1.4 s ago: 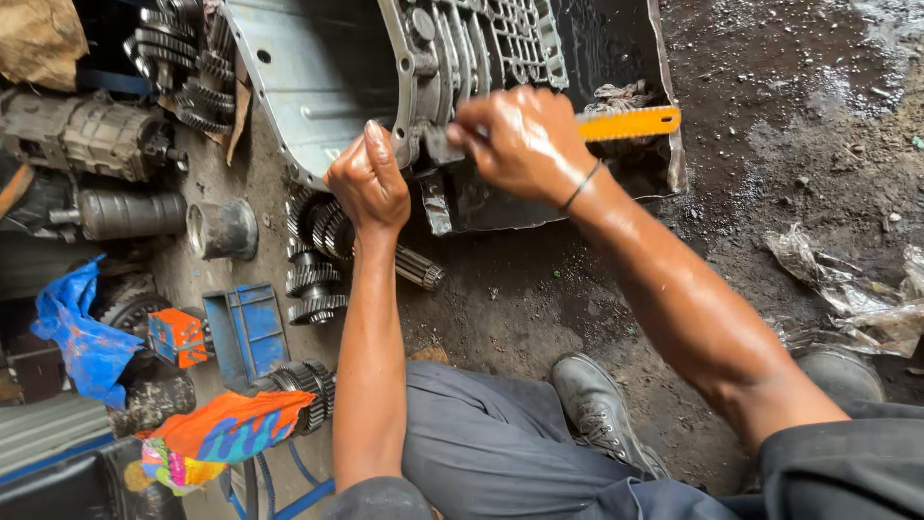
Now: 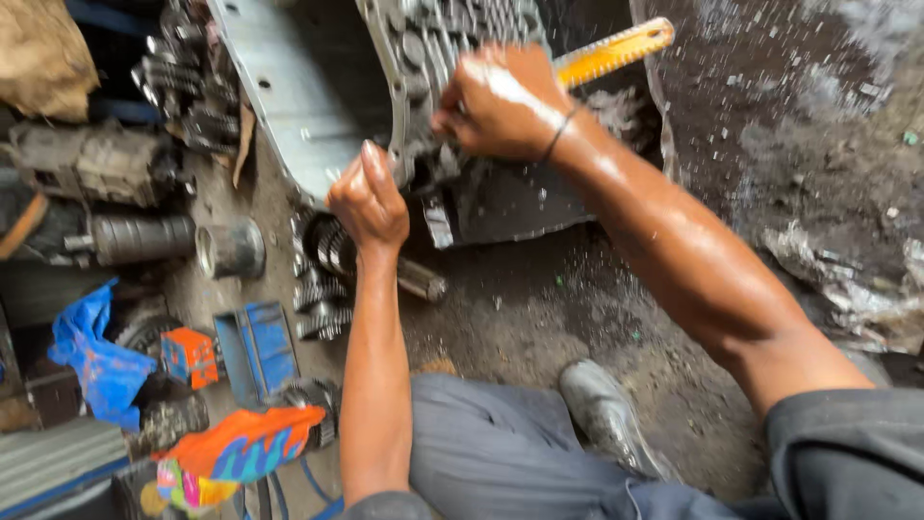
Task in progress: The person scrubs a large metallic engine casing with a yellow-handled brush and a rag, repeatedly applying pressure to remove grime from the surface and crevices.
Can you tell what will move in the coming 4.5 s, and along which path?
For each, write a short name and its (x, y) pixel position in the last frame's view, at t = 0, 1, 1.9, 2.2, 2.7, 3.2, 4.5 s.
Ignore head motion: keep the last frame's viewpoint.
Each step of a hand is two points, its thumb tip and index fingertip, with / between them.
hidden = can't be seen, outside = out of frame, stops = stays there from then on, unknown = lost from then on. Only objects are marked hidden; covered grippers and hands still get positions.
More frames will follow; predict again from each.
yellow hacksaw blade scraper: (563, 71) (555, 51) (537, 46) (541, 25) (548, 61) (548, 43) (569, 104)
right hand: (436, 124)/(450, 117) (431, 122)/(446, 110) (430, 139)/(446, 122) (428, 126)/(442, 92) (421, 122)/(439, 78) (429, 121)/(444, 76) (479, 137)/(474, 96)

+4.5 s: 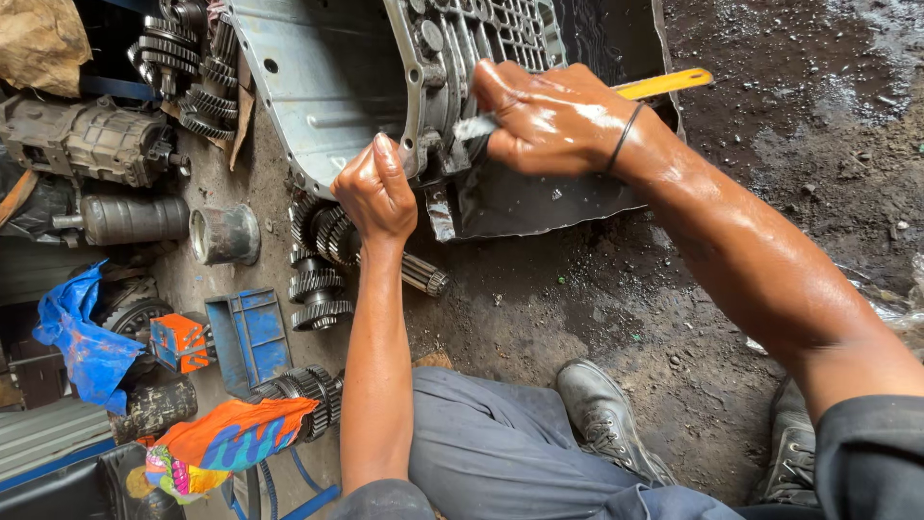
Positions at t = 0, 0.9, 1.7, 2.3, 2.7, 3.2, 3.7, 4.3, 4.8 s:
large ribbed metal engine casing: (396, 66) (397, 75) (388, 68) (378, 72) (380, 72) (381, 72) (380, 69) (382, 54) (380, 53)
yellow hacksaw blade scraper: (585, 103) (562, 115) (502, 205) (489, 197) (506, 159) (515, 150) (533, 151) (523, 144) (493, 192)
left hand: (378, 139)/(397, 169) (374, 137)/(394, 166) (379, 128)/(394, 159) (380, 127)/(399, 150) stops
right hand: (493, 131)/(490, 90) (475, 110)/(490, 105) (442, 106)/(458, 137) (442, 90)/(451, 128) (437, 90)/(464, 113) (439, 83)/(463, 111) (454, 85)/(481, 121) (454, 74)/(480, 100) (439, 91)/(451, 128)

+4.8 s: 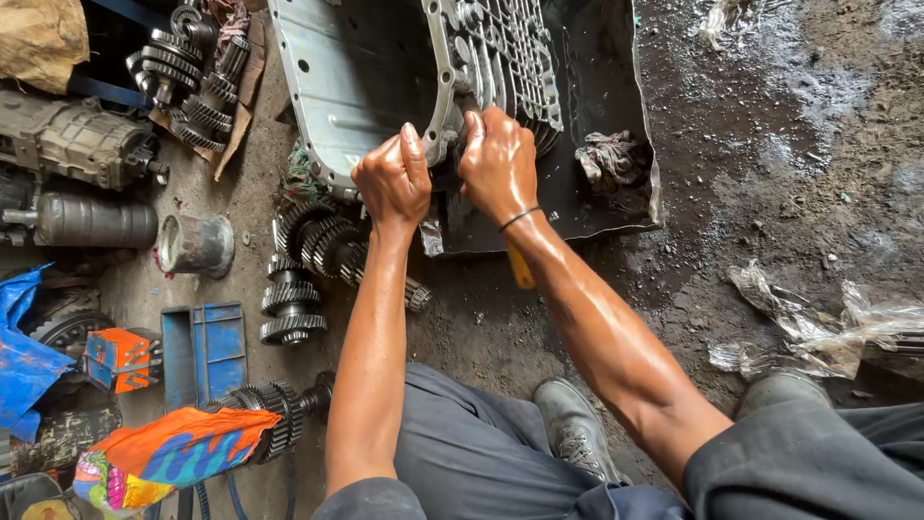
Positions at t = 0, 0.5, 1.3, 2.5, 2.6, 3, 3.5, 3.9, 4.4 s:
left hand: (407, 126)/(417, 154) (407, 123)/(413, 156) (409, 120)/(418, 149) (409, 120)/(427, 137) (410, 120)/(426, 144) stops

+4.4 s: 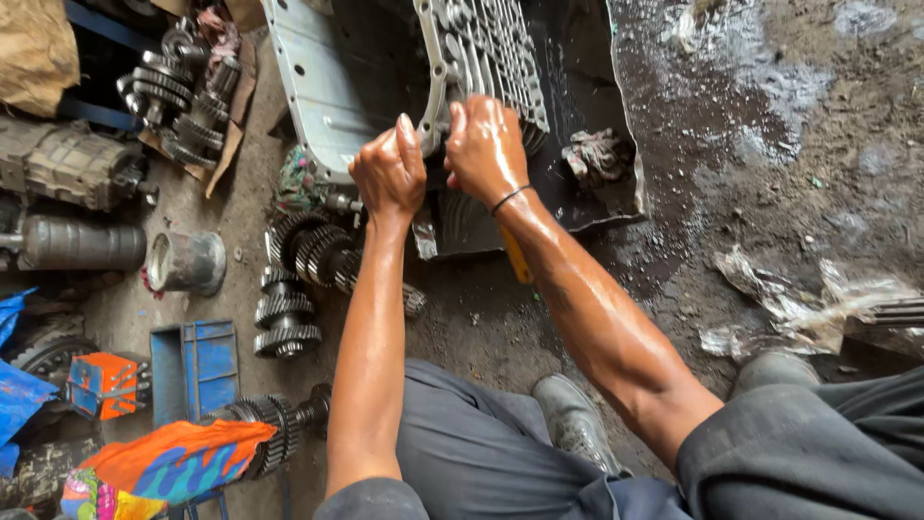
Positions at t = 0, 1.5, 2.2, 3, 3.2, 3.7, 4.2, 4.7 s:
large ribbed metal engine casing: (409, 69) (410, 67) (410, 63) (400, 109) (402, 110) (403, 84) (404, 88) (405, 65)
yellow hacksaw blade scraper: (494, 195) (491, 197) (494, 193) (587, 222) (602, 210) (593, 215) stops
dirty crumpled rag: (595, 155) (595, 155) (595, 155) (595, 155) (595, 155) (591, 146) (449, 60) (459, 84)
right hand: (458, 98)/(463, 129) (458, 100)/(455, 139) (461, 99)/(463, 132) (554, 199)/(557, 198) (560, 206)/(562, 204) (563, 167)/(564, 150) (448, 77)/(454, 47) (449, 98)/(467, 74)

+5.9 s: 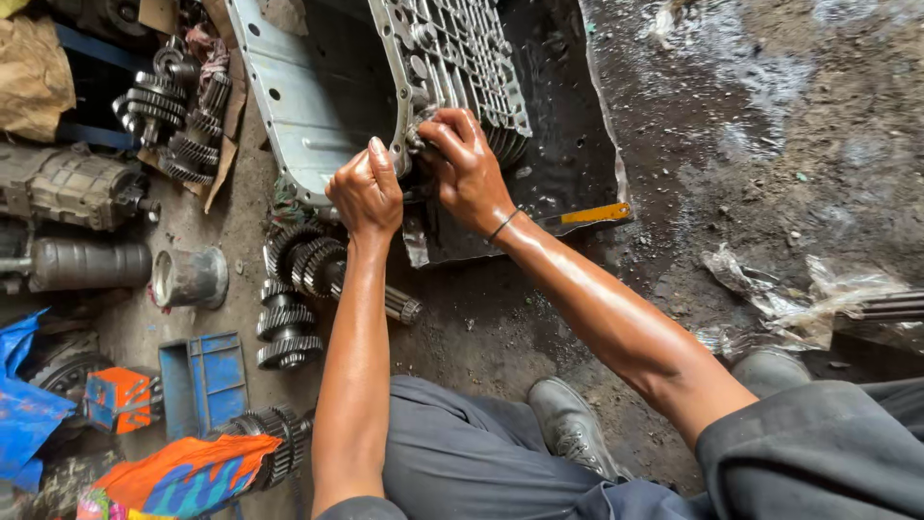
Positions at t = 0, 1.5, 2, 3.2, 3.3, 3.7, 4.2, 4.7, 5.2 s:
large ribbed metal engine casing: (383, 79) (392, 91) (399, 79) (392, 66) (393, 67) (394, 67) (390, 119) (398, 82) (386, 83)
yellow hacksaw blade scraper: (580, 217) (580, 217) (580, 217) (580, 217) (580, 217) (580, 217) (583, 220) (554, 89) (530, 12)
dirty crumpled rag: (424, 130) (434, 140) (494, 144) (520, 112) (487, 80) (514, 106) (562, 156) stops
left hand: (374, 137)/(386, 169) (376, 138)/(386, 167) (378, 139)/(389, 166) (387, 136)/(400, 161) (385, 135)/(396, 167) (377, 132)/(392, 158) (383, 137)/(397, 153) (388, 137)/(398, 169) (385, 143)/(396, 168)
right hand: (432, 151)/(422, 128) (440, 137)/(438, 117) (507, 142)/(505, 127) (519, 111)/(520, 115) (492, 84)/(486, 79) (532, 136)/(518, 103) (549, 239)/(550, 235) (523, 73)/(505, 65) (445, 36)/(440, 30)

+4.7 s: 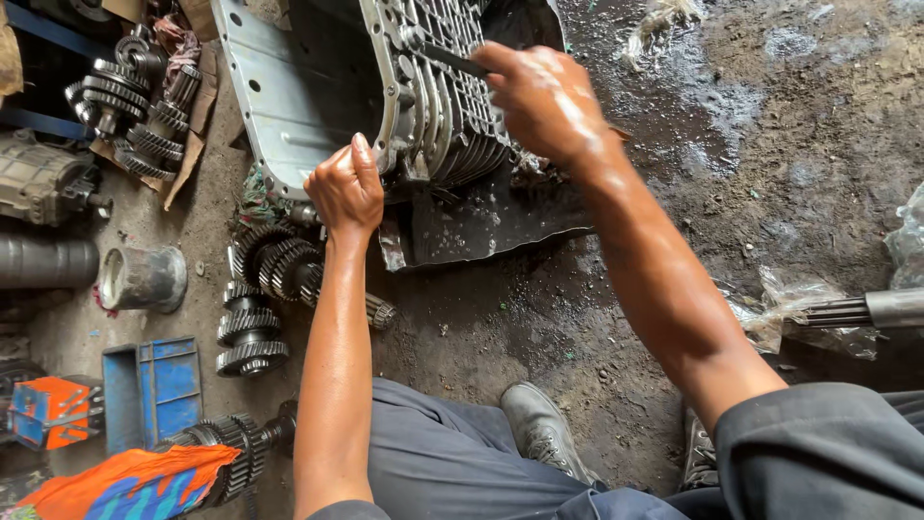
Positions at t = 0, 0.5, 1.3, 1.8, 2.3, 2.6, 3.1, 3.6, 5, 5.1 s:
large ribbed metal engine casing: (368, 79) (356, 79) (346, 78) (334, 95) (329, 107) (334, 106) (352, 80) (361, 67) (382, 66) (383, 68)
yellow hacksaw blade scraper: (527, 91) (482, 13) (427, 8) (384, 76) (392, 16) (415, 51) (460, 37) outside outside outside
right hand: (496, 76)/(478, 68) (417, 34)/(412, 28) (427, 45)/(403, 39) (430, 64)/(394, 61) (440, 35)/(410, 41) (444, 57)/(424, 68) (443, 108)/(415, 101) (413, 78)/(409, 82) (431, 50)/(407, 32) (405, 53)/(409, 46)

